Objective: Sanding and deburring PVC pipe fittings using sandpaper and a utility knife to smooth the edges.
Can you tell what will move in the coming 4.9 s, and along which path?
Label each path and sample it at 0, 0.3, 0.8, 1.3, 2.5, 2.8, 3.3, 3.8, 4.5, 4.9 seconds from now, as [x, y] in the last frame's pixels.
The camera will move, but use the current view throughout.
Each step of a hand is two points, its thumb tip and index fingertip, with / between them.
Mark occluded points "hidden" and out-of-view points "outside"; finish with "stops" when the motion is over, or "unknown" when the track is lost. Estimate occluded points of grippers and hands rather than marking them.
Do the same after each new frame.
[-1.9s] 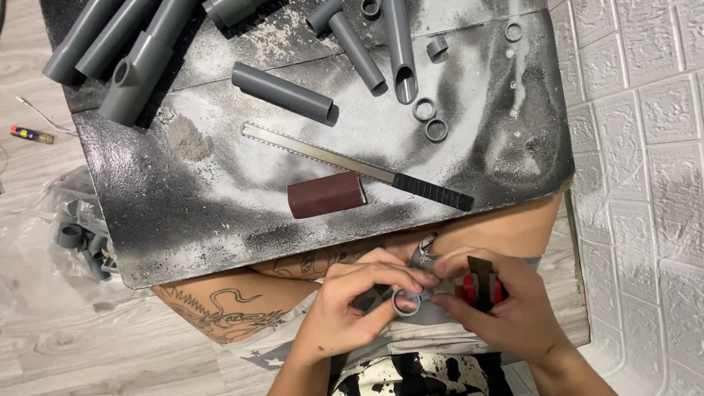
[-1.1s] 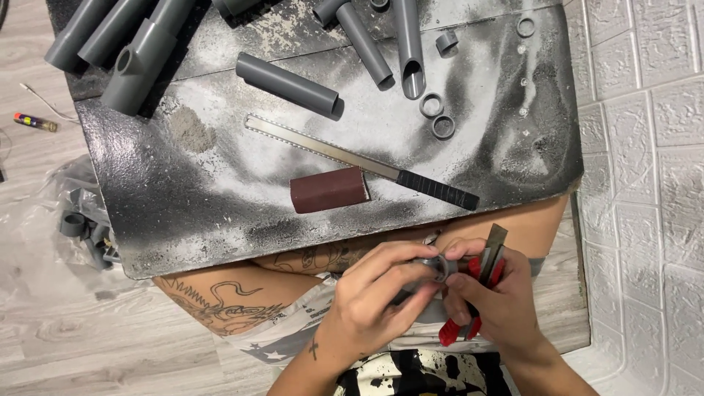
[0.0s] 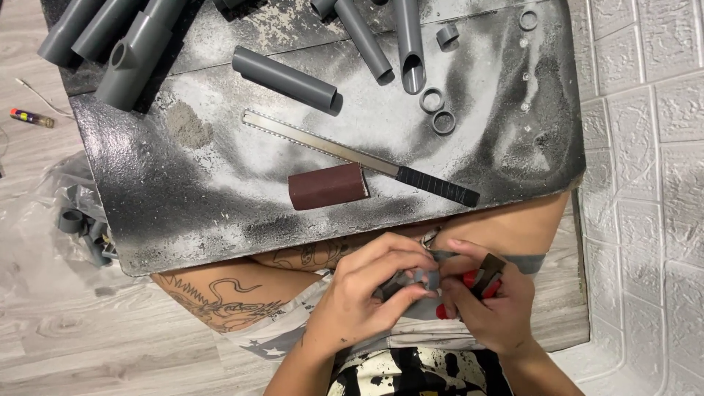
red utility knife: [475, 287] [475, 287] [472, 291] [474, 289] [476, 295] [472, 304] [471, 300] [485, 299] [486, 300] [478, 301]
linked gray PVC rings: [429, 279] [429, 283] [426, 280] [430, 285] [461, 325] [457, 321] [454, 313] [452, 308] [450, 307] [450, 315]
left hand: [428, 290]/[431, 266] [427, 294]/[434, 265] [423, 289]/[432, 268] [423, 296]/[434, 274] [479, 350]/[472, 303] [476, 348]/[470, 305] [470, 327]/[457, 295] [461, 320]/[451, 288] [456, 315]/[450, 281] [443, 329]/[459, 301]
right hand: [447, 286]/[451, 247] [444, 289]/[448, 240] [443, 289]/[447, 238] [445, 290]/[443, 245] [447, 313]/[451, 256] [442, 320]/[445, 223] [440, 298]/[456, 211] [453, 293]/[482, 216] [460, 292]/[494, 216] [451, 301]/[477, 222]

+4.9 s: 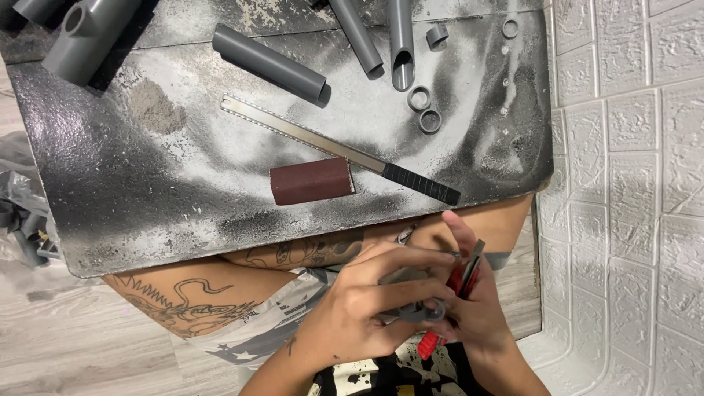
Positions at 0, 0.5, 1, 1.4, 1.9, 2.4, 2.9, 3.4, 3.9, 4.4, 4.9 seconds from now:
red utility knife: [455, 295] [463, 274] [437, 205] [417, 181] [597, 161] [577, 155] [476, 71] [491, 51] stops
linked gray PVC rings: [431, 310] [414, 275] [378, 191] [357, 157] [316, 135] [282, 124] [322, 155] [352, 164] [367, 160] [375, 132] [356, 158]
left hand: [427, 324]/[445, 295] [407, 296]/[437, 255] [389, 212]/[389, 172] [364, 170]/[364, 136] [303, 148]/[340, 104] [233, 110]/[320, 115] [270, 127]/[343, 161] [345, 136]/[374, 174] [374, 143]/[367, 176] [385, 181]/[385, 88] [364, 162]/[378, 119]
right hand: [429, 296]/[452, 218] [427, 277]/[457, 206] [385, 196]/[443, 117] [375, 161]/[460, 75] [560, 145]/[594, 108] [563, 148]/[602, 110] [421, 112]/[425, 65] [383, 168]/[365, 141] [410, 161]/[387, 129] [403, 127]/[398, 113] [423, 145]/[411, 144]

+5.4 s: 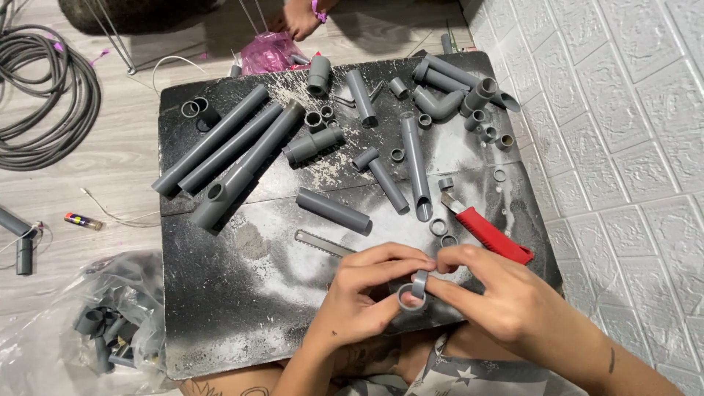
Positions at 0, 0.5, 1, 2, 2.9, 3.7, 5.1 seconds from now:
linked gray PVC rings: [415, 291] [416, 288] [413, 295] [423, 289] [423, 304] [419, 300] [352, 280]
folded maroon sandpaper: [334, 291] [334, 291] [334, 291] [334, 291] [334, 291] [334, 291] [395, 300]
left hand: [420, 299]/[430, 267] [418, 296]/[433, 264] [414, 304]/[429, 272] [420, 307]/[407, 284] [427, 316]/[404, 310] [429, 317]/[399, 302] [355, 292]/[334, 293]
right hand: [443, 318]/[429, 283] [440, 294]/[431, 279] [442, 305]/[433, 283] [445, 305]/[445, 293] [448, 333]/[444, 296] [453, 327]/[443, 298] [417, 329]/[385, 296]

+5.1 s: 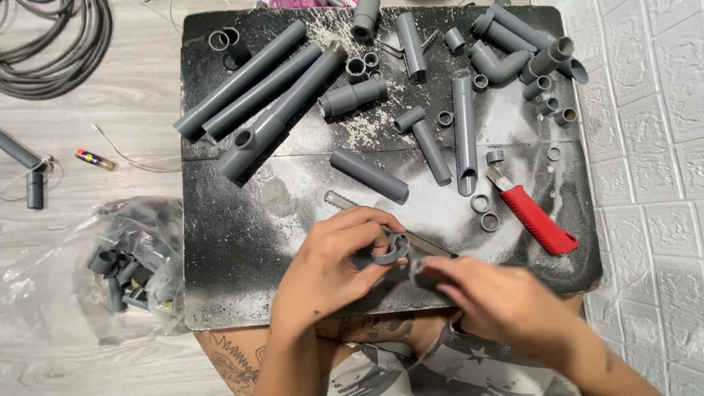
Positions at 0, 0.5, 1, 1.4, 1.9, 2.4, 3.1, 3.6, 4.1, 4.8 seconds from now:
linked gray PVC rings: [392, 249] [415, 260] [420, 263] [418, 262] [418, 268] [419, 268] [419, 278] [417, 276] [415, 276] [404, 271]
folded maroon sandpaper: [431, 272] [450, 274] [454, 265] [461, 263] [454, 266] [452, 272] [452, 278] stops
left hand: [393, 261]/[372, 260] [413, 268]/[424, 242] [422, 274]/[424, 258] [423, 272]/[429, 257] [419, 276]/[423, 262] [413, 283]/[415, 267] [409, 290]/[409, 280] [408, 292]/[409, 284] [399, 282]/[402, 282] [390, 282]/[400, 274]
right hand: [448, 302]/[420, 266] [461, 287]/[440, 260] [464, 279]/[446, 263] [464, 287]/[437, 259] [448, 289]/[440, 270] [455, 289]/[437, 260] [459, 295]/[436, 271] [458, 299]/[429, 273] [462, 306]/[424, 277] [462, 305]/[426, 274]

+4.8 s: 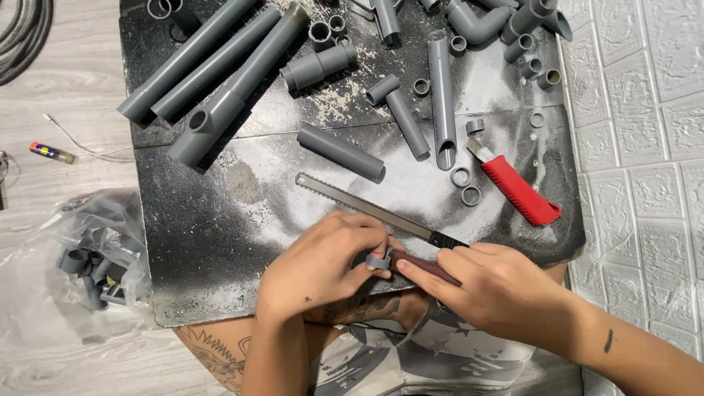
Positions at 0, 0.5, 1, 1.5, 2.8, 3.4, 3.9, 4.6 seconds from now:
linked gray PVC rings: [381, 260] [381, 258] [381, 264] [383, 270] [388, 259] [379, 227] hidden hidden
folded maroon sandpaper: [425, 267] [411, 259] [429, 274] [430, 285] [431, 271] [436, 248] [433, 252] [422, 272]
black-handled hand saw: [397, 222] [397, 222] [397, 222] [397, 222] [397, 222] [392, 204] [381, 213] [381, 213]
left hand: [366, 272]/[376, 263] [383, 277]/[365, 267] [381, 281]/[374, 269] [381, 293]/[381, 277] [388, 278]/[377, 271] [370, 257]/[380, 217] [408, 253]/[412, 229] [414, 276]/[404, 291]
right hand: [441, 290]/[403, 261] [435, 281]/[403, 258] [432, 293]/[404, 264] [434, 307]/[398, 277] [418, 285]/[412, 264] [432, 265]/[439, 249] [435, 272]/[432, 235] [431, 265]/[411, 273]

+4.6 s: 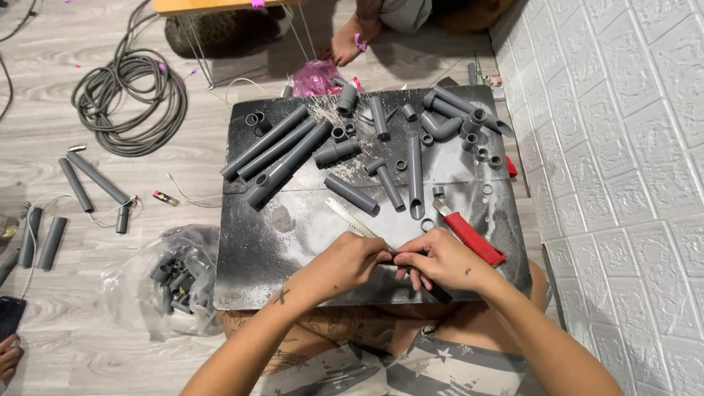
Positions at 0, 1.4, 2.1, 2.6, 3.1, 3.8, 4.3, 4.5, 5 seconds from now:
linked gray PVC rings: hidden [363, 226] [360, 222] [396, 223] [404, 225] [410, 254] [401, 279] [392, 290] [390, 331]
folded maroon sandpaper: [396, 260] [406, 273] [423, 253] [431, 250] [451, 247] [446, 266] [444, 291] [433, 311] [434, 336]
left hand: [385, 253]/[380, 268] [382, 280]/[392, 263] [363, 234]/[358, 215] [374, 255]/[375, 241] [403, 238]/[401, 215] [403, 259]/[406, 245] [388, 284]/[389, 276] [384, 300]/[380, 289] [382, 339]/[372, 334]
right hand: [406, 260]/[392, 266] [407, 282]/[400, 269] [421, 273]/[432, 254] [428, 263]/[437, 258] [437, 242]/[448, 225] [414, 269]/[409, 247] [409, 293]/[407, 261] [407, 306]/[395, 280] [399, 349]/[390, 316]

